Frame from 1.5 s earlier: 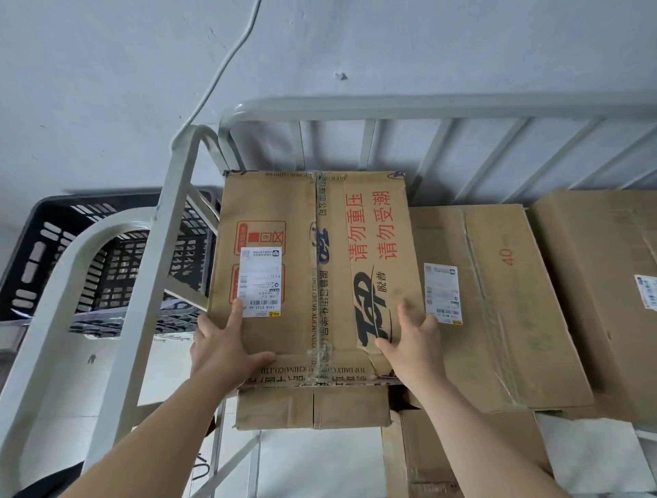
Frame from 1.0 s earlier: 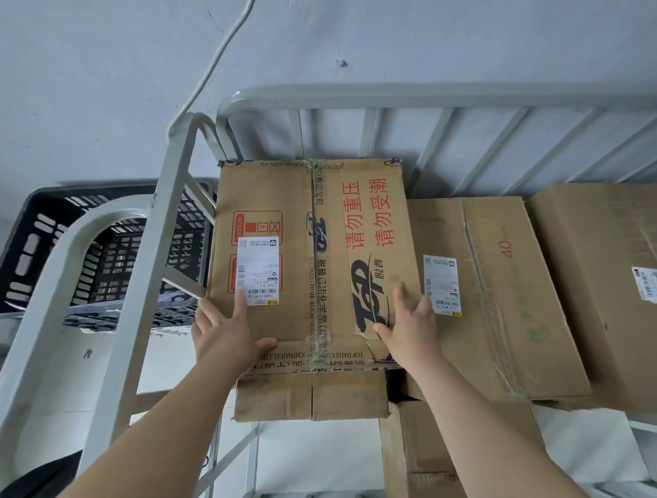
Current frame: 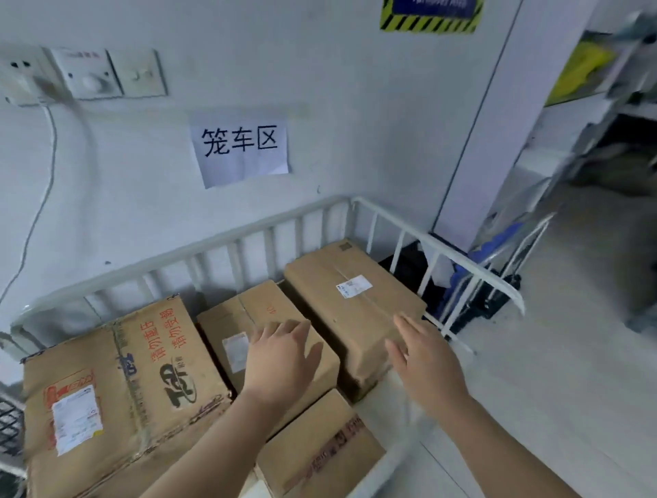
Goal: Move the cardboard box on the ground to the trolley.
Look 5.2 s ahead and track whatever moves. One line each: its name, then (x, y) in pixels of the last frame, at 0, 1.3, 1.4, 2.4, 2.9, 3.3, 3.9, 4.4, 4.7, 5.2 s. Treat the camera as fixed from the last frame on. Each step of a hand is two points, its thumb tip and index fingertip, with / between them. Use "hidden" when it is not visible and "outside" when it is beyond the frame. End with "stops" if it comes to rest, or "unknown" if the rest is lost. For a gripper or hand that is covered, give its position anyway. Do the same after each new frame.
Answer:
left hand: (323, 338)/(313, 320) outside outside outside outside outside outside outside outside outside
right hand: (386, 335)/(393, 307) outside outside outside outside outside outside outside outside outside

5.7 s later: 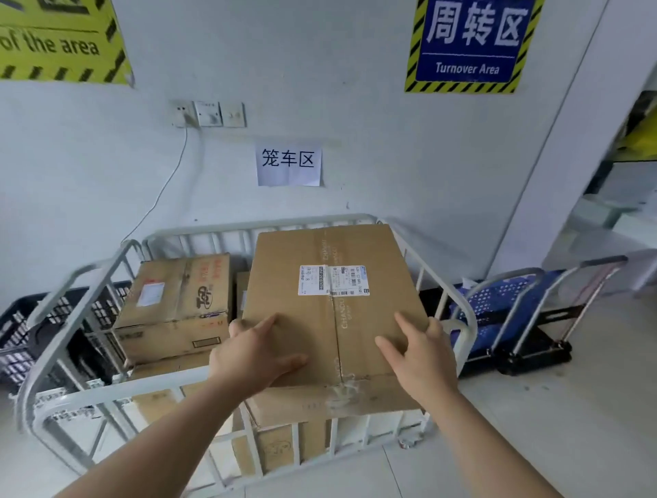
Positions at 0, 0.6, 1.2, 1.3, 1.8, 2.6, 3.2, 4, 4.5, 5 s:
plain square cardboard box with white label: (332, 311) (301, 253) (274, 252) (272, 254) (267, 267) (265, 274) (265, 274) hidden hidden hidden
left hand: (310, 354)/(279, 309) (289, 277)/(264, 260) (264, 270)/(247, 260) (262, 273)/(246, 264) (257, 288)/(243, 275) (261, 272)/(255, 271) (354, 264)/(353, 262) outside outside unknown
right hand: (379, 334)/(397, 309) (331, 263)/(342, 251) (297, 263)/(308, 256) (295, 265)/(305, 259) (288, 279)/(299, 271) (300, 271)/(306, 267) (382, 270)/(395, 274) outside unknown

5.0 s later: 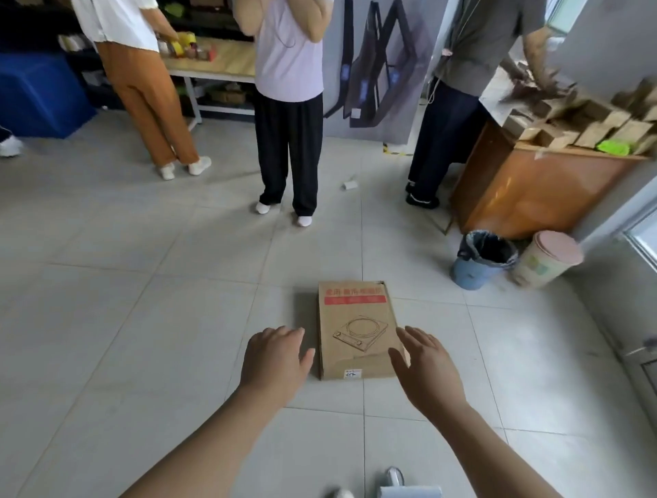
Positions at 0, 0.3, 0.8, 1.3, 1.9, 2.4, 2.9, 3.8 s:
induction cooker box with red stripe: (357, 329) (357, 329) (357, 329) (357, 329) (356, 330) (356, 297) (320, 227) outside
left hand: (311, 340)/(300, 336) (336, 298)/(326, 292) (336, 317)/(330, 308) (341, 339)/(334, 323) (343, 357)/(332, 331) (338, 322)/(326, 299) (304, 270)/(275, 242) outside
right hand: (392, 347)/(398, 325) (409, 302)/(413, 288) (397, 310)/(400, 303) (384, 336)/(387, 327) (381, 346)/(388, 334) (380, 314)/(388, 306) (361, 245)/(367, 231) outside

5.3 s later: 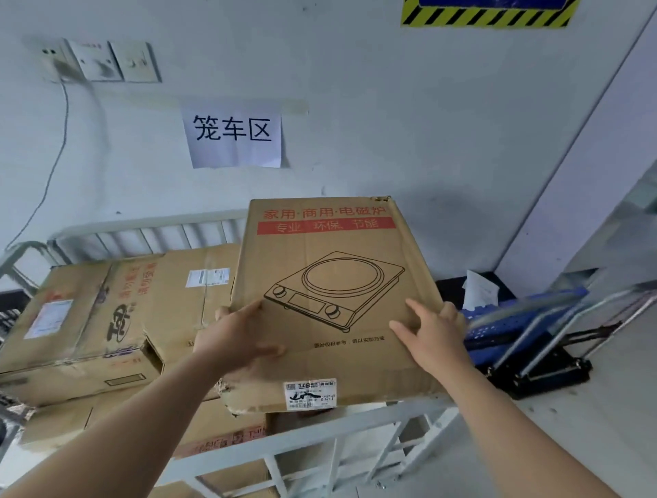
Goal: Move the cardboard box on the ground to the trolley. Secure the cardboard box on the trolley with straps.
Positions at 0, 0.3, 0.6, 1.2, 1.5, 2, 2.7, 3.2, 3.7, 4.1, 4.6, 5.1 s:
induction cooker box with red stripe: (331, 298) (330, 277) (329, 269) (327, 272) (324, 275) (288, 266) stops
left hand: (289, 352)/(260, 299) (298, 320)/(274, 285) (304, 309)/(282, 283) (304, 311)/(286, 286) (298, 317)/(283, 291) (289, 280)/(282, 277) (56, 332)/(53, 330) outside outside outside outside outside
right hand: (392, 318)/(408, 296) (377, 294)/(390, 278) (370, 283)/(380, 270) (361, 293)/(368, 280) (358, 298)/(365, 284) (331, 272)/(333, 262) (125, 294)/(130, 273) outside outside outside outside outside

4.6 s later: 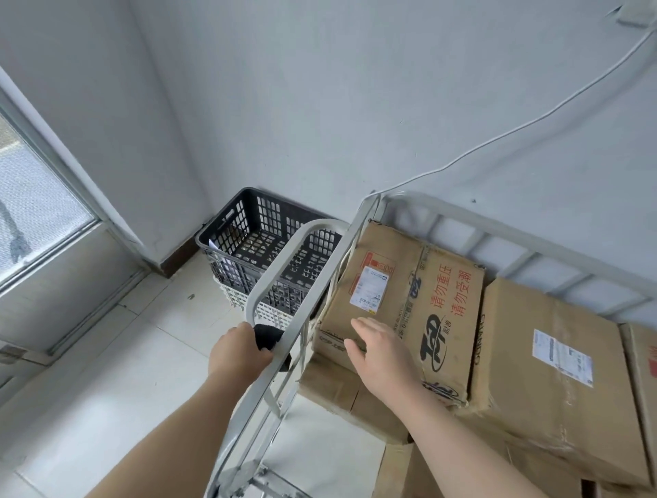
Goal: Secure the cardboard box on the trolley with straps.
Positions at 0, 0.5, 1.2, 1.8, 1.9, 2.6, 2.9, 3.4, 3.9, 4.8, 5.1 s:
black elastic strap with hooks: (270, 341) (276, 304) (405, 274) (543, 347) (553, 358) (543, 360) (530, 382) (518, 378) (502, 368) (466, 328) (456, 316)
left hand: (261, 348)/(249, 345) (276, 306)/(286, 297) (320, 318)/(319, 311) (470, 373)/(471, 349) (481, 377)/(489, 364) (452, 362)/(445, 374) (449, 382)/(447, 371) (415, 388)/(420, 383) (389, 377)/(392, 359) (389, 280)/(395, 280) (379, 259)/(383, 264)
right hand: (348, 334)/(352, 312) (318, 326)/(321, 288) (520, 290)/(517, 287) outside outside outside outside outside outside (596, 328)/(602, 343) (566, 310)/(575, 324)

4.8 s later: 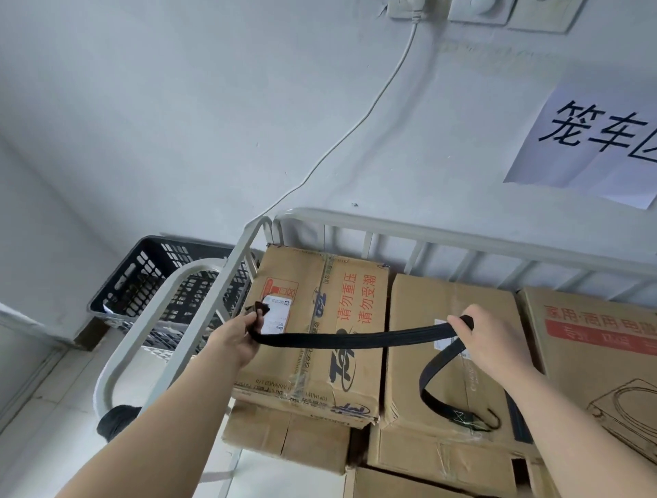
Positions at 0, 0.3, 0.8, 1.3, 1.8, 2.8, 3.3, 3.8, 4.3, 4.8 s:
black elastic strap with hooks: (359, 340) (353, 321) (348, 316) (350, 310) (409, 318) outside outside outside outside outside
left hand: (258, 314)/(263, 313) (257, 290)/(262, 295) (259, 296)/(264, 297) (261, 274)/(262, 277) (324, 278)/(329, 282) outside outside outside outside outside
right hand: (453, 316)/(464, 329) (434, 301)/(444, 313) (416, 294)/(426, 305) (408, 291)/(417, 302) (481, 329)/(493, 345) outside outside outside outside outside

